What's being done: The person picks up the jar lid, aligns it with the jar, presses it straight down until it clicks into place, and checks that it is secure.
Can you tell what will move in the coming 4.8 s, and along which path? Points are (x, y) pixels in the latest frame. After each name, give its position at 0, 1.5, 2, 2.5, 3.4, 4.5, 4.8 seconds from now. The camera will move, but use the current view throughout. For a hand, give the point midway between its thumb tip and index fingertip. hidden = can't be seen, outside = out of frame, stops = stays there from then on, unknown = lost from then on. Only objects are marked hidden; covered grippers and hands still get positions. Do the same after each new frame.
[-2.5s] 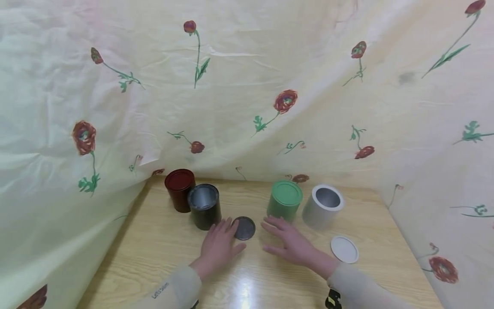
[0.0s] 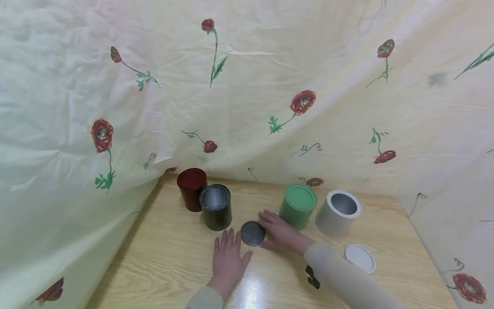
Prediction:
black round jar lid: (252, 233) (250, 245) (250, 246) (252, 247) (254, 244) (243, 219) (239, 213)
left hand: (253, 242) (250, 249) (251, 250) (254, 251) (254, 248) (243, 222) (238, 216)
right hand: (268, 233) (268, 243) (265, 245) (267, 247) (270, 244) (260, 219) (256, 214)

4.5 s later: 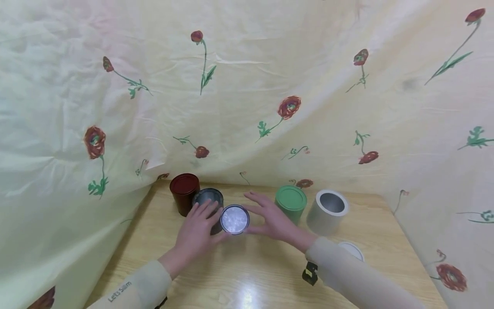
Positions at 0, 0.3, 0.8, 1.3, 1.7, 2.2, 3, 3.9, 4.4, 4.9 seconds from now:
black round jar lid: (235, 220) (231, 214) (222, 206) (216, 200) (212, 197) stops
left hand: (235, 223) (230, 217) (221, 209) (213, 202) (210, 200) (209, 201) (208, 202) (210, 200) stops
right hand: (251, 220) (247, 215) (238, 207) (230, 201) (226, 199) (223, 200) stops

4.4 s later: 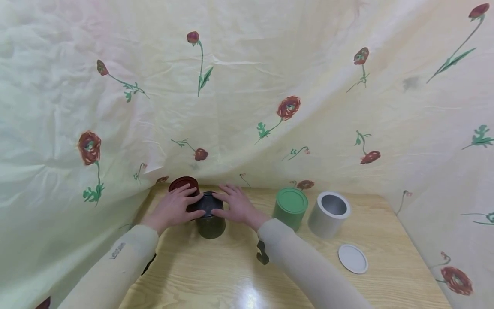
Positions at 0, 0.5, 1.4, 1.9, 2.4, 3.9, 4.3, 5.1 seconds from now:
left hand: (211, 204) (211, 205) (222, 202) (242, 200) (262, 204) (318, 243) (326, 250) (338, 259)
right hand: (220, 203) (220, 203) (230, 203) (260, 205) (292, 206) (361, 236) (368, 241) (375, 258)

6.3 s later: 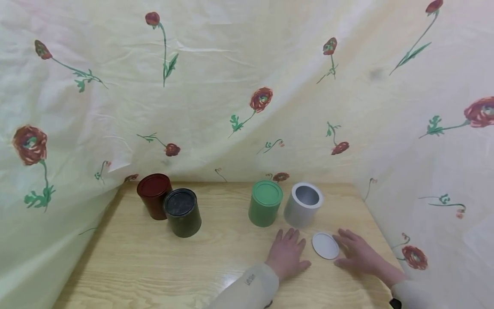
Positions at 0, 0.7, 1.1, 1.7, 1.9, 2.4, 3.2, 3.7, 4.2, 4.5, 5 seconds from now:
white round jar lid: (325, 245) (321, 249) (319, 251) (317, 255) (316, 255) (315, 254) (315, 244) (319, 234) (319, 217) (318, 207) (318, 196)
left hand: (316, 251) (317, 254) (318, 254) (317, 254) (316, 256) (314, 254) (313, 243) (316, 232) (315, 216) (316, 206) (316, 194)
right hand: (343, 250) (338, 252) (336, 254) (333, 258) (332, 258) (330, 256) (331, 247) (336, 236) (335, 220) (334, 211) (333, 198)

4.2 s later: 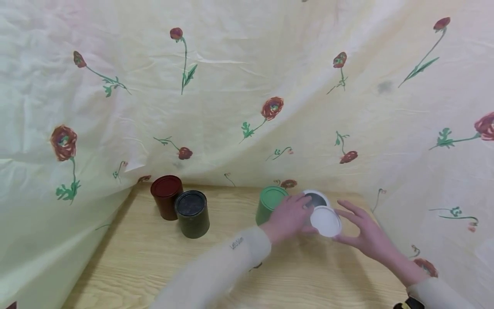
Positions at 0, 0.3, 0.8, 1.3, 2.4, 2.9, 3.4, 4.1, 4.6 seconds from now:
white round jar lid: (326, 221) (325, 212) (325, 201) (321, 196) (317, 199) (316, 201) stops
left hand: (322, 222) (323, 212) (323, 200) (321, 194) (317, 199) stops
right hand: (342, 226) (341, 218) (341, 205) (339, 200) (331, 203) (330, 204) (330, 202) (328, 202) (326, 203)

